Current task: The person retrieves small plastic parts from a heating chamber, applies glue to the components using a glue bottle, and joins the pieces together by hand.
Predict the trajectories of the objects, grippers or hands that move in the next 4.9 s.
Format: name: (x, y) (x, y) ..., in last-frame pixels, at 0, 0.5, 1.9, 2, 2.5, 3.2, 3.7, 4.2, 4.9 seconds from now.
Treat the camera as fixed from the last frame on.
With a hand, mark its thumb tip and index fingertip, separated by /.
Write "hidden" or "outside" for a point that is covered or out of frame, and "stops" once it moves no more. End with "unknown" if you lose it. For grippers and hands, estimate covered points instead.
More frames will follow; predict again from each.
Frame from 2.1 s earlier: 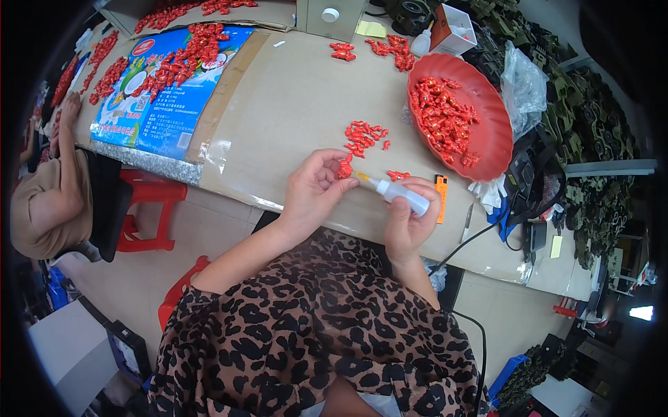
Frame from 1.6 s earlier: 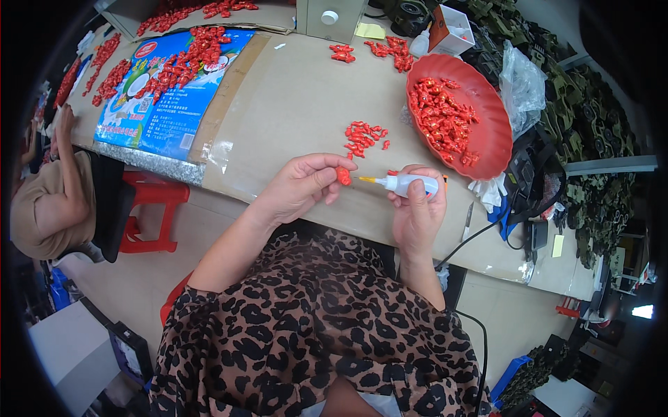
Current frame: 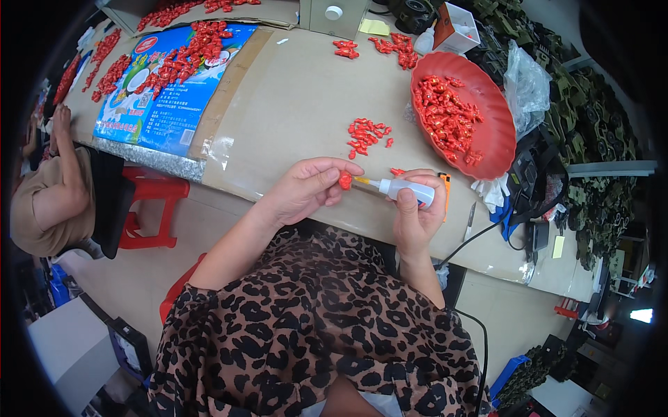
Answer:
white glue bottle with yellow nozzle: (405, 191) (405, 191) (410, 191) (413, 190) (409, 191) (405, 192) (408, 190) (410, 188) (419, 152)
right hand: (404, 191)/(413, 182) (405, 191)/(411, 182) (412, 189)/(417, 183) (418, 188)/(420, 182) unknown

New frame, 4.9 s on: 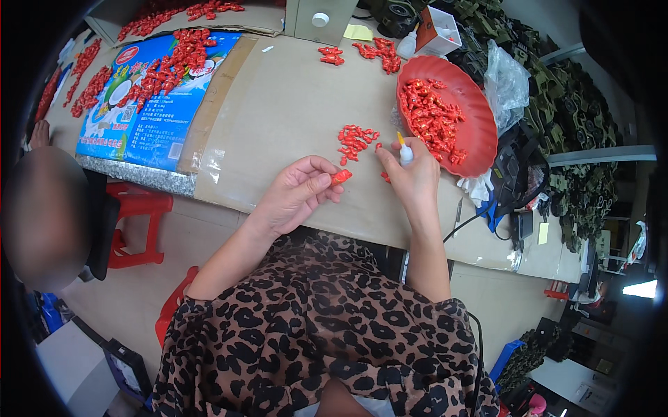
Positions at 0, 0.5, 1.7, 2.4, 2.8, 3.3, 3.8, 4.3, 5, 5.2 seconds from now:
white glue bottle with yellow nozzle: (406, 154) (405, 159) (397, 203) (392, 194) (397, 202) (389, 213) stops
red plastic toy body: (340, 177) (343, 180) (356, 204) (355, 199) (357, 198) (351, 199) stops
left hand: (327, 176)/(334, 171) (332, 182)/(340, 176) (346, 202)/(356, 197) (345, 196)/(355, 192) (346, 191)/(358, 186) (349, 202)/(362, 192) stops
right hand: (385, 156)/(399, 148) (384, 158)/(389, 154) (371, 202)/(373, 206) (365, 198)/(369, 201) (373, 197)/(368, 196) (364, 202)/(362, 202) stops

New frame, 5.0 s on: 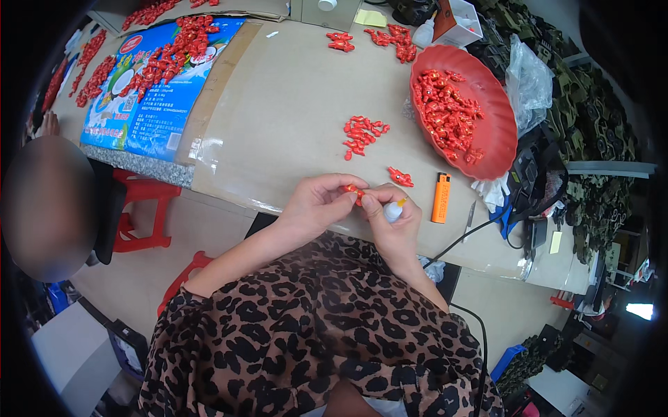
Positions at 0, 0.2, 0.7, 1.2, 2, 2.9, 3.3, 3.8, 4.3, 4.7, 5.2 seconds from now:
white glue bottle with yellow nozzle: (392, 211) (391, 212) (391, 212) (390, 212) (387, 221) (390, 216) (389, 216) (390, 215) (386, 225) (385, 227) (393, 219)
left hand: (356, 195)/(369, 189) (356, 197)/(369, 189) (355, 196)/(370, 189) (356, 195)/(368, 190) (352, 199)/(364, 196) (351, 197)/(365, 192) (354, 199)/(369, 190) (357, 203)/(369, 186) (350, 199)/(363, 196) (350, 204)/(363, 201) (350, 204)/(361, 180)

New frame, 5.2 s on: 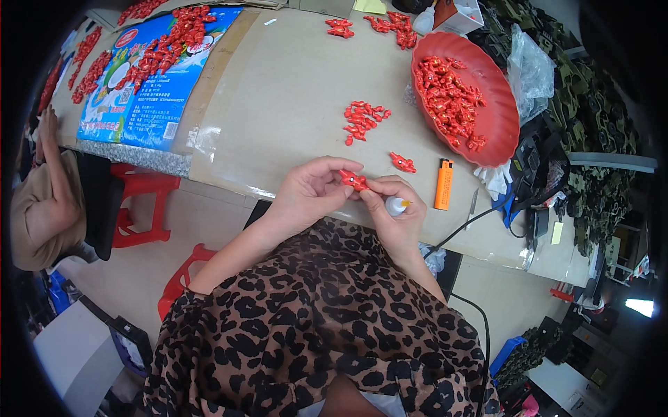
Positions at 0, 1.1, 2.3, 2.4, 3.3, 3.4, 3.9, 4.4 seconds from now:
white glue bottle with yellow nozzle: (396, 205) (402, 194) (397, 179) (397, 179) (434, 206) (434, 210) (433, 199) (430, 192)
red plastic toy body: (353, 180) (356, 180) (352, 179) (352, 180) (393, 181) (398, 178) (412, 164) hidden
left hand: (351, 190)/(362, 165) (359, 185)/(367, 178) (355, 188)/(366, 175) (356, 187)/(366, 174) (385, 190)/(398, 179) (390, 185)/(402, 175) (402, 173)/(405, 156) (445, 120)/(447, 115)
right hand: (367, 193)/(368, 186) (373, 186)/(372, 184) (368, 186)/(369, 184) (368, 187)/(371, 184) (435, 196)/(436, 184) (436, 201)/(438, 189) (440, 196)/(436, 183) (439, 192)/(434, 170)

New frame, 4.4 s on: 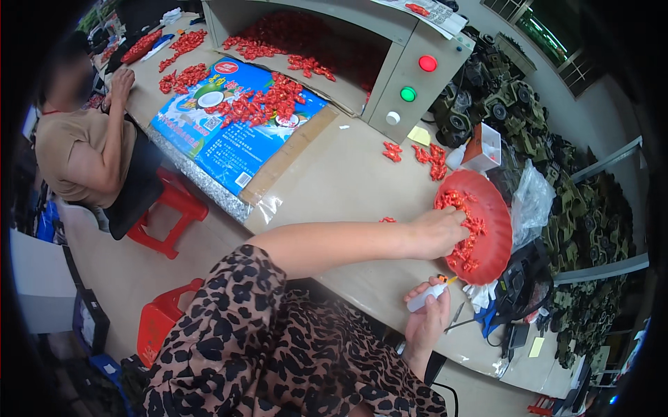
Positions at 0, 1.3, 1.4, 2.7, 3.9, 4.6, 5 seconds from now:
white glue bottle with yellow nozzle: (426, 297) (422, 271) (420, 271) (409, 281) (410, 280) (417, 277) (422, 276)
red plastic toy body: hidden (357, 100) (360, 112) (371, 249) (371, 250) (372, 248) (376, 253)
left hand: (451, 243)/(454, 239) (359, 105)/(361, 103) (361, 117)/(366, 115) (375, 259)/(372, 245) (376, 261)/(374, 247) (374, 258)/(372, 243) (371, 243)/(381, 251)
right hand: (432, 298)/(433, 281) (429, 272)/(432, 259) (428, 271)/(430, 259) (405, 284)/(417, 276) (406, 282)/(418, 275) (418, 279)/(425, 271) (437, 276)/(430, 269)

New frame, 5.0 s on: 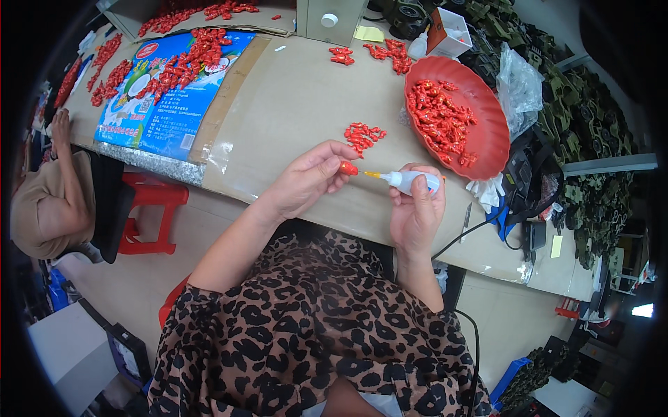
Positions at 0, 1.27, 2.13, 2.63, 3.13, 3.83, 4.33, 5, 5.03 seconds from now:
right hand: (428, 178)/(418, 172) (402, 186)/(408, 178) (400, 188)/(407, 180) (400, 188)/(405, 180) (410, 183)/(412, 177) (401, 185)/(408, 179) (419, 181)/(419, 174) (408, 180)/(406, 174) (408, 180)/(406, 174)

